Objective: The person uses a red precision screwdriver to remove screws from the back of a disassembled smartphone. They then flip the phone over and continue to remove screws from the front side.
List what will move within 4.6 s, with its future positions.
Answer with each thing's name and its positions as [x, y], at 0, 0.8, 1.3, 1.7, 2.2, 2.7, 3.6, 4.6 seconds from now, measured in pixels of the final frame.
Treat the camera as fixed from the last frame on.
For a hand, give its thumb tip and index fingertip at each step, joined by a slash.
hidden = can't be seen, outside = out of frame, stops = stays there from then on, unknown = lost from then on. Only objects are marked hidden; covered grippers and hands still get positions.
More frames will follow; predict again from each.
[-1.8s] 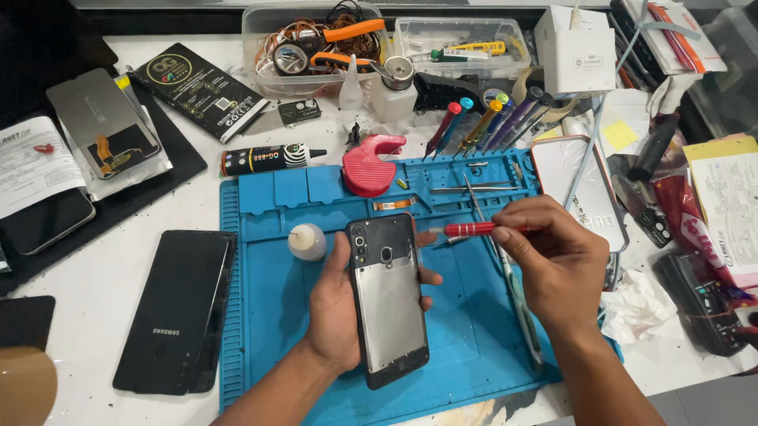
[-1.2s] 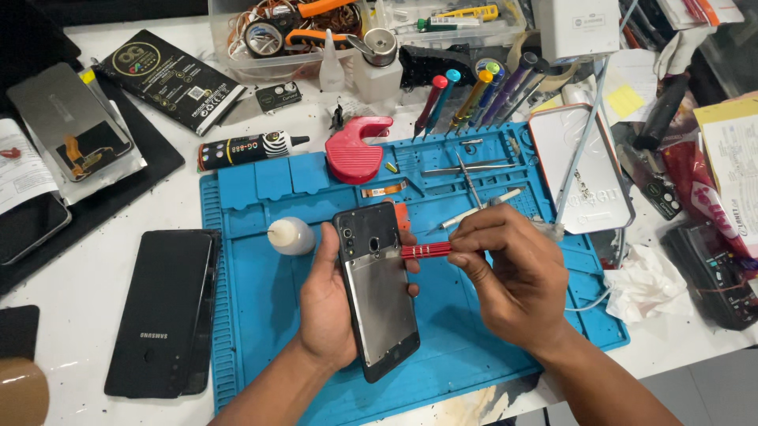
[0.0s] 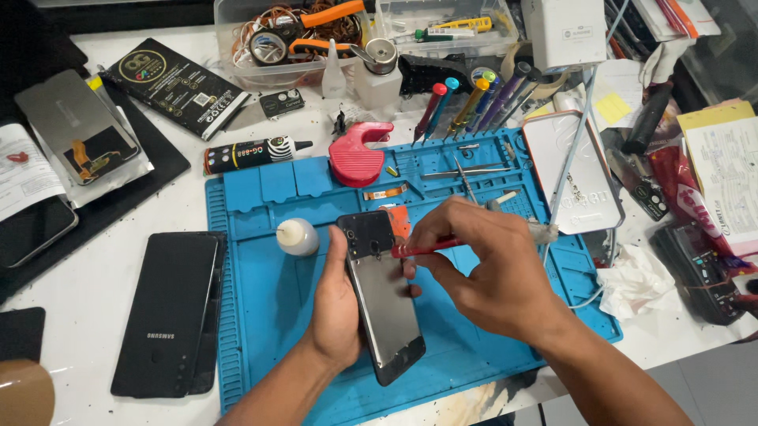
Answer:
black smartphone with back cover removed: [381, 297] [381, 300] [381, 296] [363, 341] [336, 380] [329, 404] [309, 415] [316, 411]
red precision screwdriver: [429, 246] [440, 238] [444, 240] [431, 272] [380, 309] [361, 323] [368, 326] [364, 330]
left hand: [330, 227]/[404, 232] [330, 234]/[406, 233] [330, 233]/[407, 233] [313, 286]/[384, 280] [265, 356]/[316, 297] [276, 356]/[316, 322] [241, 373]/[303, 306] [240, 372]/[304, 307]
right hand: [421, 251]/[426, 254] [431, 242]/[445, 242] [434, 238]/[452, 240] [417, 282]/[426, 256] [365, 312]/[384, 293] [348, 334]/[360, 304] [354, 333]/[368, 312] [355, 330]/[370, 324]

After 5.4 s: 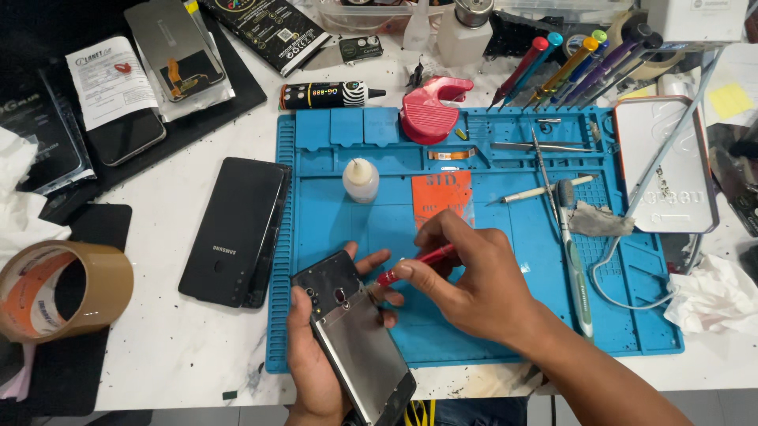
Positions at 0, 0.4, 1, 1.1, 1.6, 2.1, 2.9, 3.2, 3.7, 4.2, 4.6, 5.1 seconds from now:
red precision screwdriver: [415, 265] [411, 267] [420, 258] [430, 247] [423, 261] [420, 257] [420, 257] [420, 257] [421, 254] [428, 247] [426, 245] [423, 259]
left hand: [292, 288]/[355, 245] [294, 288]/[355, 246] [295, 287]/[358, 244] [296, 286]/[359, 243] [294, 286]/[360, 240] [293, 284]/[358, 241] [301, 284]/[358, 243] [298, 284]/[357, 243] [300, 284]/[359, 243] stops
right hand: [399, 266]/[427, 254] [449, 285]/[431, 272] [406, 265]/[418, 247] [413, 253]/[431, 237] [409, 265]/[422, 247] [407, 261]/[417, 247] [399, 261]/[419, 244] [405, 252]/[430, 252] [398, 260]/[428, 244] [413, 254]/[430, 237] [410, 249]/[426, 232] [410, 263]/[425, 245]

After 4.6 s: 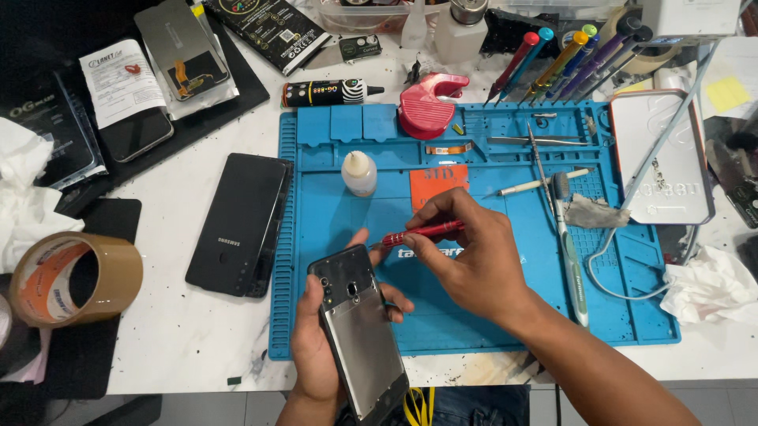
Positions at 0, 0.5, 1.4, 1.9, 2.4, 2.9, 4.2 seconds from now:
red precision screwdriver: [422, 234] [418, 247] [412, 252] [401, 274] [401, 271] [402, 264] [404, 257]
right hand: [406, 238]/[422, 222] [406, 251]/[420, 234] [396, 255]/[410, 245] [395, 287]/[404, 273] [424, 274]/[395, 274] [393, 262]/[408, 266] [393, 254]/[415, 256]

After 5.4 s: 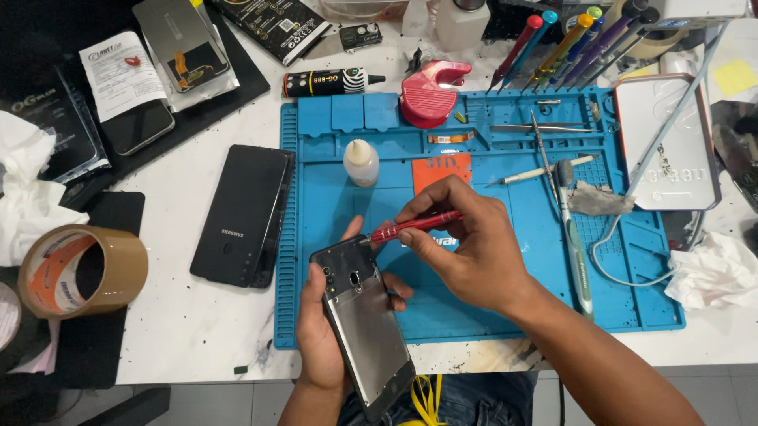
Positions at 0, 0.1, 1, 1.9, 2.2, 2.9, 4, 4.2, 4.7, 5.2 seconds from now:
red precision screwdriver: [413, 226] [415, 226] [417, 228] [409, 229] [407, 229] [412, 227] [395, 229] [391, 231] [395, 233] [397, 233]
right hand: [400, 231]/[412, 213] [400, 233]/[411, 218] [412, 253]/[409, 226] [420, 242]/[413, 228] [430, 252]/[415, 228] [398, 235]/[416, 216] [364, 263]/[378, 204] [412, 254]/[392, 232] [420, 251]/[407, 235] [419, 253]/[407, 235]

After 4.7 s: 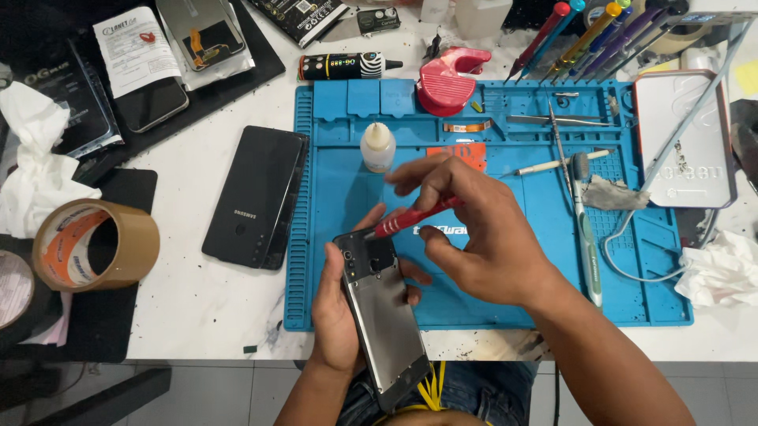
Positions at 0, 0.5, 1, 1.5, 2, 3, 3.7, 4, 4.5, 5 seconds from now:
red precision screwdriver: [415, 215] [416, 216] [432, 204] [436, 191] [435, 200] [420, 211] stops
left hand: [329, 243]/[384, 205] [329, 244]/[384, 206] [329, 242]/[391, 205] [328, 245]/[367, 198] [329, 242]/[380, 204] [339, 243]/[393, 207] stops
right hand: [438, 235]/[427, 217] [436, 237]/[427, 218] [416, 215]/[434, 190] [425, 200]/[435, 180] [426, 206]/[437, 186] [397, 232]/[413, 185] [442, 233]/[435, 211] [413, 224]/[433, 199] [428, 225]/[420, 198] [409, 220]/[428, 205]

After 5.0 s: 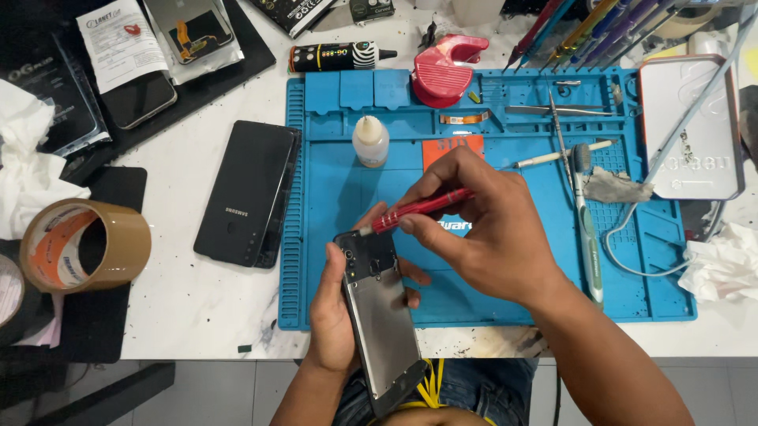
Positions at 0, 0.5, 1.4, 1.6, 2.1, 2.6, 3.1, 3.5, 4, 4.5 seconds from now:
red precision screwdriver: [417, 209] [420, 204] [426, 195] [431, 193] [403, 224] [401, 232] [402, 219] [394, 230] [402, 226] [401, 224]
left hand: [329, 243]/[387, 206] [325, 243]/[366, 195] [322, 246]/[372, 201] [317, 244]/[372, 198] [310, 245]/[375, 204] [324, 242]/[391, 210] [322, 241]/[386, 208] [318, 241]/[385, 209] [324, 241]/[391, 209] [323, 241]/[391, 209]
right hand: [401, 217]/[420, 202] [403, 213]/[421, 192] [409, 201]/[424, 188] [414, 198]/[432, 184] [386, 233]/[404, 211] [383, 225]/[407, 230] [379, 232]/[409, 192] [413, 238]/[411, 233] [420, 242]/[418, 230] [425, 242]/[417, 226]

